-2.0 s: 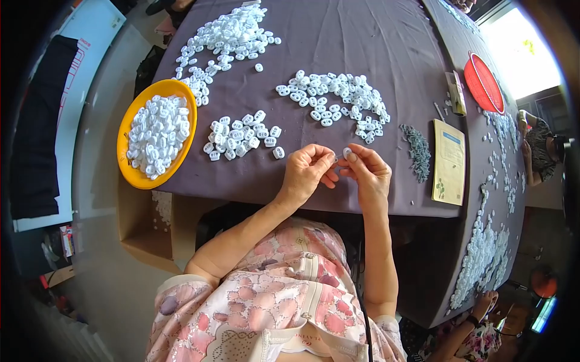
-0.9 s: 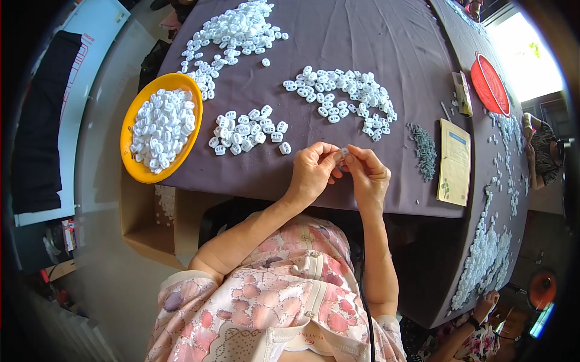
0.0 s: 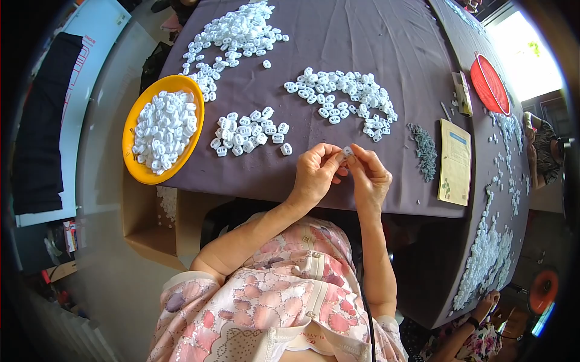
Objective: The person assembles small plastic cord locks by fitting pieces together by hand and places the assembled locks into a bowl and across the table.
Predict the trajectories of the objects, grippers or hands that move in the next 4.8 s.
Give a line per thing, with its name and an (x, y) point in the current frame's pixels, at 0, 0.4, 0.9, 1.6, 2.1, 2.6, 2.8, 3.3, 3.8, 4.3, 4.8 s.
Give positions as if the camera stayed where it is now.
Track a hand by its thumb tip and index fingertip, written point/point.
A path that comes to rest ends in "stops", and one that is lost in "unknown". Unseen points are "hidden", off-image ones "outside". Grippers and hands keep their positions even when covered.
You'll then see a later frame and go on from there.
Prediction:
white plastic cord lock: (347, 151) (347, 149) (346, 151) (347, 157) (347, 158) (341, 156) (343, 154) (343, 154) (343, 159) stops
right hand: (350, 158)/(351, 147) (347, 157)/(349, 144) (348, 162)/(349, 144) (343, 165)/(348, 145) (352, 159)/(349, 150) (345, 159)/(343, 151) (342, 162)/(345, 147) (344, 163)/(346, 145) (339, 163)/(344, 149) (338, 165)/(341, 151) (336, 168)/(339, 152)

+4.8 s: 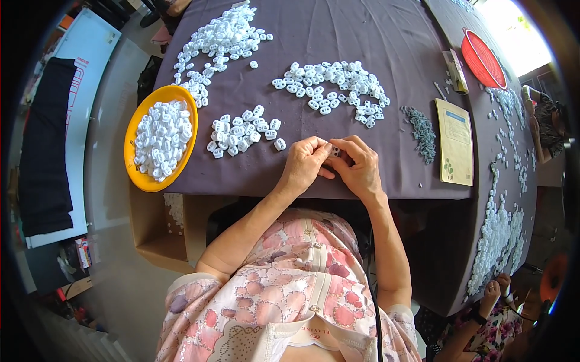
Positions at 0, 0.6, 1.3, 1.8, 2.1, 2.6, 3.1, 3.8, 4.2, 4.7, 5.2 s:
white plastic cord lock: (335, 151) (334, 152) (333, 152) (327, 146) (323, 145) (286, 136) (281, 139) stops
left hand: (330, 142)/(333, 151) (331, 146)/(335, 154) (327, 144)/(332, 151) (322, 141)/(325, 147) (319, 140)/(324, 148) (286, 133)/(283, 136) (366, 126)/(370, 124) (348, 143)/(350, 142) (341, 159)/(344, 153) unknown
right hand: (332, 158)/(333, 142) (334, 158)/(335, 145) (333, 158)/(333, 144) (407, 131)/(406, 129) (404, 128)/(406, 128) (392, 139)/(393, 138) (389, 140)/(391, 138) (357, 146)/(356, 146) (352, 150)/(349, 152) (347, 155)/(348, 153) (346, 157)/(346, 153)

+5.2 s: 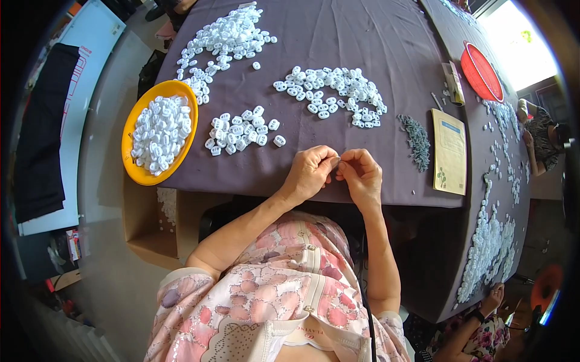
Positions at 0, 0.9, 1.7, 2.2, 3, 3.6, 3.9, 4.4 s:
white plastic cord lock: hidden hidden (325, 122) (338, 138) stops
white cord lock plunger: (337, 158) (318, 142) (321, 143) (326, 141) (331, 142) hidden hidden hidden
left hand: (336, 158)/(338, 162) (315, 139)/(318, 140) (318, 142)/(320, 142) (323, 138)/(325, 140) (326, 139)/(328, 141) (330, 139)/(331, 143) (331, 136)/(332, 139) (331, 137)/(336, 140)
right hand: (341, 162)/(342, 158) (335, 123)/(334, 118) (329, 126)/(328, 120) (339, 139)/(339, 133) (340, 140)/(339, 132) (339, 139)/(337, 131) (336, 142)/(337, 132) (338, 146)/(339, 131)

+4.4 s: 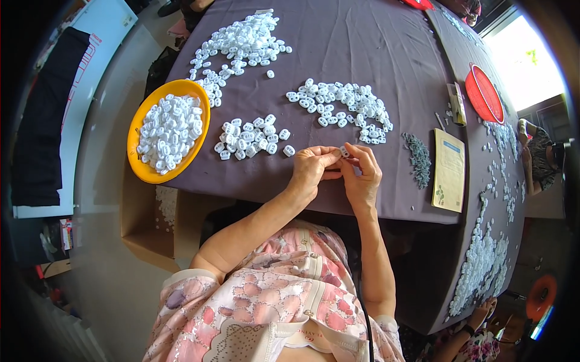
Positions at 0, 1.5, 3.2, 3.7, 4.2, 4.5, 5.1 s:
white plastic cord lock: (344, 151) (342, 162) (292, 157) stops
left hand: (338, 150)/(343, 153) (339, 155)/(342, 161) (292, 155)/(282, 162) (374, 164)/(376, 161) (373, 160)/(368, 164) (372, 157)/(368, 166) (366, 152)/(363, 154)
right hand: (344, 159)/(347, 145) (341, 168)/(342, 154) (406, 148)/(407, 149) (378, 167)/(377, 166) (381, 166)/(385, 158) (402, 161)/(404, 157) (375, 160)/(375, 160)

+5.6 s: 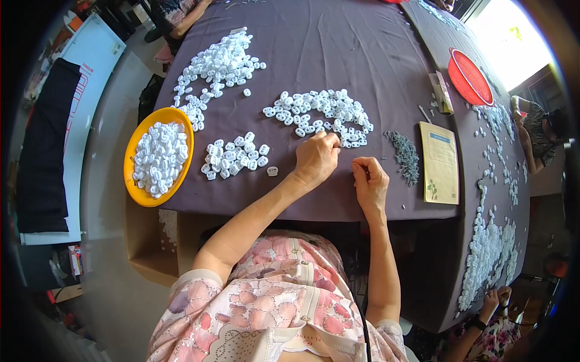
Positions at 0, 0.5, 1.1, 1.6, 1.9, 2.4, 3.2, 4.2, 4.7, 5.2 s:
left hand: (340, 150)/(337, 146) (333, 147)/(330, 147) (328, 165)/(330, 165) (326, 168)/(328, 170) (323, 168)/(326, 171) (323, 169)/(326, 171) (316, 160)/(317, 160) (316, 159)/(318, 162) stops
right hand: (356, 165)/(356, 164) (355, 166)/(356, 164) (334, 169)/(334, 167) (334, 169)/(332, 169) (335, 170)/(331, 169) (334, 171)/(330, 169) (331, 137)/(328, 132) (332, 154)/(330, 150) (329, 156)/(328, 152) (329, 161)/(326, 155)

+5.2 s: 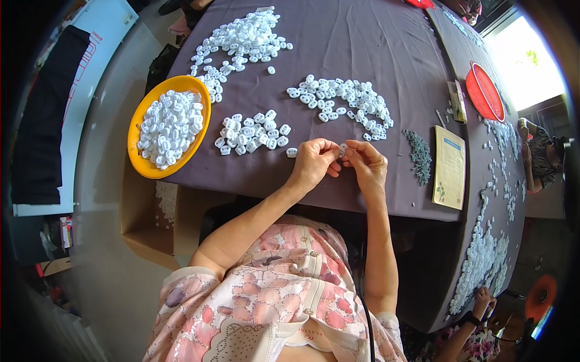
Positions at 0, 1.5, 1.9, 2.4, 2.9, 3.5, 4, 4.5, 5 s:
white plastic cord lock: (343, 148) (345, 153) (345, 154) (341, 156) (340, 156) (341, 155) (344, 156) (319, 157) (297, 151)
left hand: (340, 149)/(341, 151) (342, 144)/(344, 152) (341, 147)/(343, 153) (336, 150)/(338, 157) (337, 151)/(337, 157) (338, 148)/(340, 155) (340, 150)/(341, 157) (318, 152)/(314, 159) (344, 142)/(343, 139)
right hand: (348, 150)/(346, 143) (340, 157)/(342, 145) (341, 157)/(342, 146) (338, 159)/(341, 152) (337, 159)/(339, 152) (336, 158)/(340, 148) (341, 158)/(342, 151) (401, 154)/(402, 150) (394, 157)/(396, 158)

